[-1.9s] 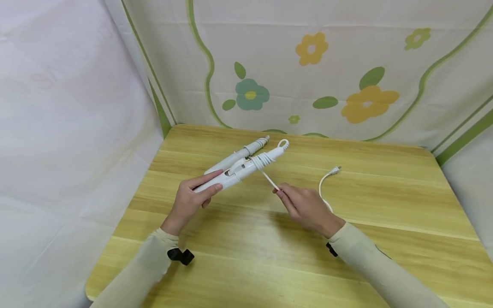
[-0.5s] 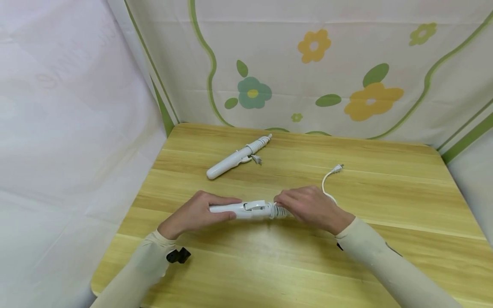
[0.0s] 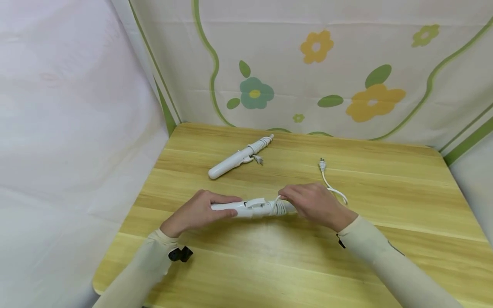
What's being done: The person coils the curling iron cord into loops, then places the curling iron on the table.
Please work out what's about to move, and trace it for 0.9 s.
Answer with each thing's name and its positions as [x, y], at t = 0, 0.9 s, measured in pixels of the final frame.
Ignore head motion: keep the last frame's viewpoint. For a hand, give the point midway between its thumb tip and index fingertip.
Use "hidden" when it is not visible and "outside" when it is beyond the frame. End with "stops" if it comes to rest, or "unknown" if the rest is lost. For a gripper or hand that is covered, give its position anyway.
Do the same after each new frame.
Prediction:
left hand: [240, 209] [229, 209]
right hand: [281, 200] [270, 209]

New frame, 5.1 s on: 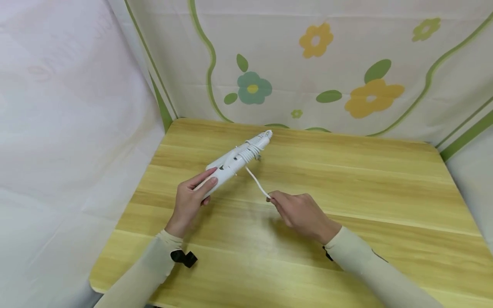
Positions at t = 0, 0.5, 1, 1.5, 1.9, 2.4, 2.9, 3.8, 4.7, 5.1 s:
white curling iron with cord: hidden [245, 184] [259, 215] [260, 224] [258, 207] [251, 179] [247, 176] [262, 213] [267, 232] [268, 206]

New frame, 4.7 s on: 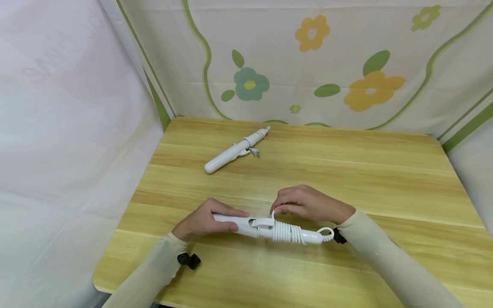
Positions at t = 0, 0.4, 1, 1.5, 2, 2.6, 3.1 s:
white curling iron with cord: [266, 229] [266, 203] [263, 194] [259, 186] [267, 183] [297, 170] [313, 168]
left hand: [241, 222] [241, 203] [240, 198] [242, 193] [251, 190] [283, 176] [299, 175]
right hand: [274, 214] [274, 206] [270, 201] [267, 197] [279, 195] [314, 184] [329, 181]

